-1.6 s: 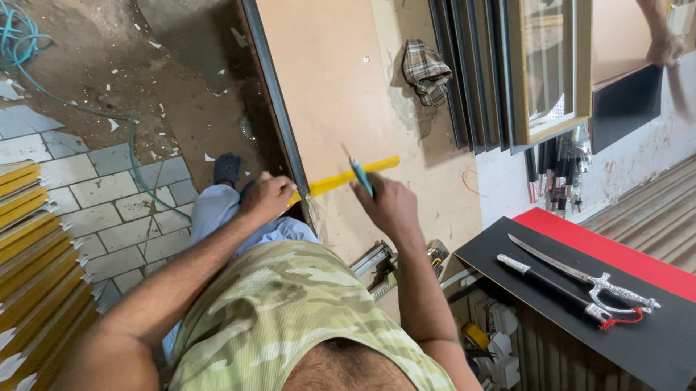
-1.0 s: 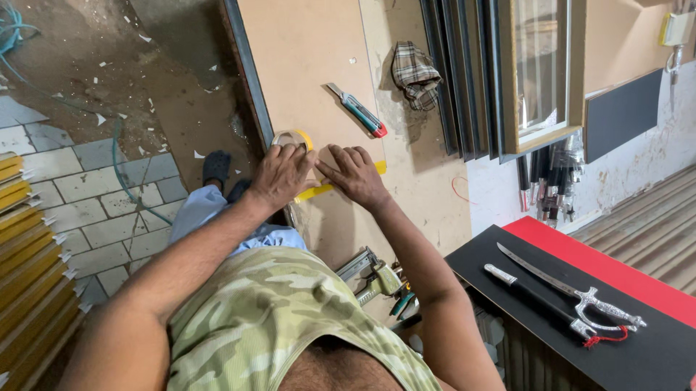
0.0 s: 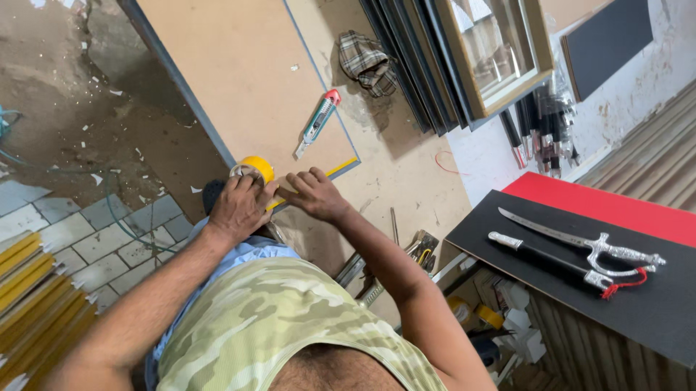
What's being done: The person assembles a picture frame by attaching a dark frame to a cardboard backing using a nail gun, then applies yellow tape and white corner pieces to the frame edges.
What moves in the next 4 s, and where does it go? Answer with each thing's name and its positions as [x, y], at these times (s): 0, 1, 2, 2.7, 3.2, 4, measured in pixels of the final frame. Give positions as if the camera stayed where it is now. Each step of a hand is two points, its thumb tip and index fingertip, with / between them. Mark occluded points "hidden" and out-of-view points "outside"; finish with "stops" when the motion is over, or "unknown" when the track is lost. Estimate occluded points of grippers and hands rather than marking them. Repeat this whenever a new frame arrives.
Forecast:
yellow tape roll: [252, 173] [324, 162] outside outside outside outside
left hand: [270, 212]/[274, 181] [331, 183]/[349, 170] outside outside outside outside
right hand: [292, 200]/[280, 189] [332, 173]/[343, 160] [325, 199]/[325, 199] [330, 198]/[329, 200] [331, 198]/[330, 202] [121, 18]/outside

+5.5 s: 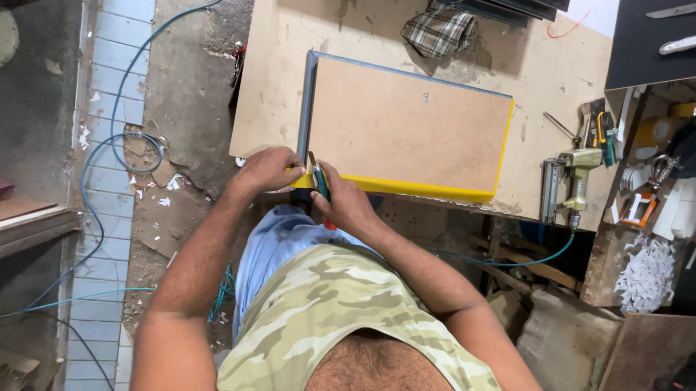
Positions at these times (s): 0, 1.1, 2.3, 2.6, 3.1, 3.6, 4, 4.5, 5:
yellow tape roll: [289, 174] [289, 162] [290, 147] [286, 151] [282, 144] [294, 168] [325, 210] [325, 226] [328, 216]
teal and red utility knife: [321, 185] [380, 141] stops
left hand: [301, 172]/[298, 169] [303, 168]/[294, 148] [301, 160]/[308, 152] [296, 170]/[304, 152] [296, 168]/[297, 141] [315, 175]/[296, 152] [340, 207]/[329, 191] [341, 218]/[324, 202] [338, 206]/[331, 212]
right hand: [313, 195]/[321, 163] [356, 166]/[354, 146] [396, 197]/[391, 181] [313, 186]/[302, 171] [502, 206]/[495, 196] [432, 184]/[432, 169] [345, 207]/[341, 195] [365, 136]/[372, 136] [349, 87]/[356, 89]

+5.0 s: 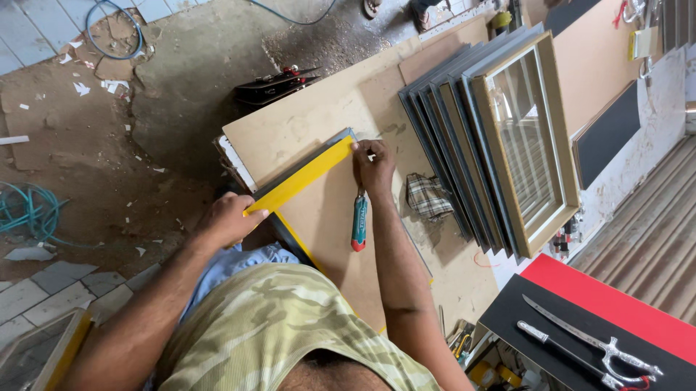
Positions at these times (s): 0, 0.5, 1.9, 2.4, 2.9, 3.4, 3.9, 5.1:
yellow tape roll: [246, 215] [243, 203] [248, 195] [248, 199] [257, 197] [261, 196] [232, 172] [255, 194]
teal and red utility knife: [359, 220] [359, 220] [359, 220] [360, 209] [295, 213] [293, 210] [351, 213] [349, 227]
left hand: [264, 214]/[250, 214] [263, 202]/[256, 194] [273, 195]/[262, 185] [272, 194]/[265, 183] [277, 191]/[269, 182] [280, 190]/[272, 178] [250, 180]/[235, 160] [279, 200]/[261, 188]
right hand: [355, 144]/[357, 150] [357, 139]/[359, 140] [298, 179]/[347, 151] [343, 217]/[369, 209] [294, 220]/[300, 212] [289, 220]/[302, 215] [342, 215]/[358, 208] [349, 151]/[344, 147]

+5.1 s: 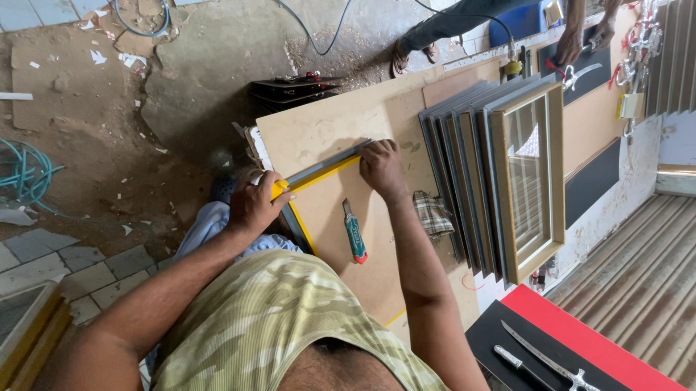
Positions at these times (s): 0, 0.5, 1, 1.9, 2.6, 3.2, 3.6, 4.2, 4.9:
yellow tape roll: [270, 187] [268, 178] [318, 158] [380, 153] [376, 142] [378, 142] [379, 144] [404, 133] [360, 95]
left hand: [292, 195]/[276, 181] [288, 186]/[272, 171] [321, 167]/[315, 159] [376, 175]/[372, 159] [370, 151]/[370, 138] [370, 153]/[369, 139] [371, 155]/[371, 142] [399, 146]/[397, 144] [354, 106]/[348, 105]
right hand: [363, 155]/[358, 151] [347, 146]/[352, 140] [351, 232]/[364, 213] [422, 279]/[419, 281] [419, 255]/[417, 258] [416, 254]/[414, 258] [378, 214]/[408, 218] [397, 238]/[424, 254] [400, 236]/[424, 252]

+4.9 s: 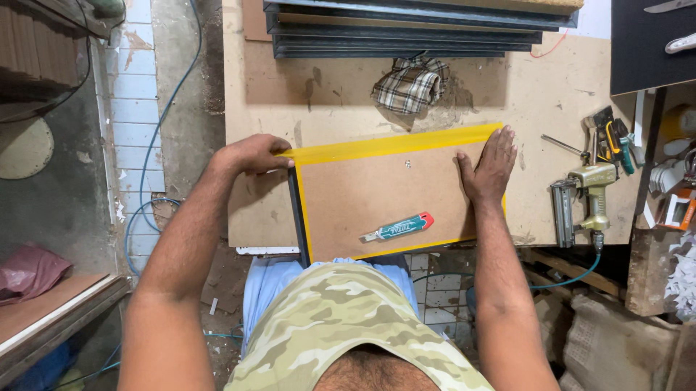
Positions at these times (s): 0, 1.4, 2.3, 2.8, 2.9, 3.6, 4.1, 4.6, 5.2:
yellow tape roll: [281, 156] [278, 151] [271, 148] [253, 125] [251, 127] [243, 125] stops
teal and red utility knife: [399, 227] [374, 206] [311, 192] [344, 212] [344, 212] [344, 212] [344, 212] [344, 212] [355, 214]
left hand: [290, 165]/[289, 161] [290, 162]/[281, 156] [277, 157]/[277, 145] [268, 137]/[277, 112] [283, 146]/[285, 123] [318, 153]/[315, 147] [315, 158]/[309, 155] [310, 151]/[306, 150] [380, 212]/[359, 190]
right hand: [459, 153]/[500, 129] [368, 223]/[376, 213] [294, 198]/[309, 200] [328, 199]/[334, 170] [318, 194]/[321, 161] [469, 146]/[474, 131] [437, 148]/[434, 140] [378, 149]/[376, 137] [562, 194]/[576, 186]

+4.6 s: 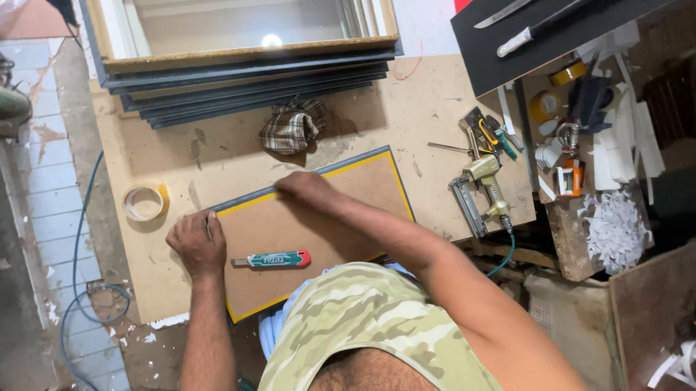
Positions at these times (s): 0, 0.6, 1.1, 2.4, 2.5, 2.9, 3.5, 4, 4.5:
picture frame with cardboard backing: [310, 228] [310, 228] [310, 228] [284, 264] [284, 260] [258, 273] [295, 251] [320, 240] [312, 237]
teal and red utility knife: [274, 260] [283, 261] [391, 158] stops
white corner piece: hidden hidden hidden hidden hidden hidden [436, 135] [414, 160] [424, 160]
left hand: [212, 215]/[209, 215] [293, 256]/[266, 241] [411, 237]/[379, 204] [300, 262]/[299, 245] [304, 253]/[296, 244] [398, 225]/[383, 216] [420, 178]/[416, 163] [424, 170]/[423, 148] [425, 170]/[422, 159]
right hand: [279, 197]/[275, 188] [452, 199]/[463, 190] [533, 180]/[546, 173] unknown

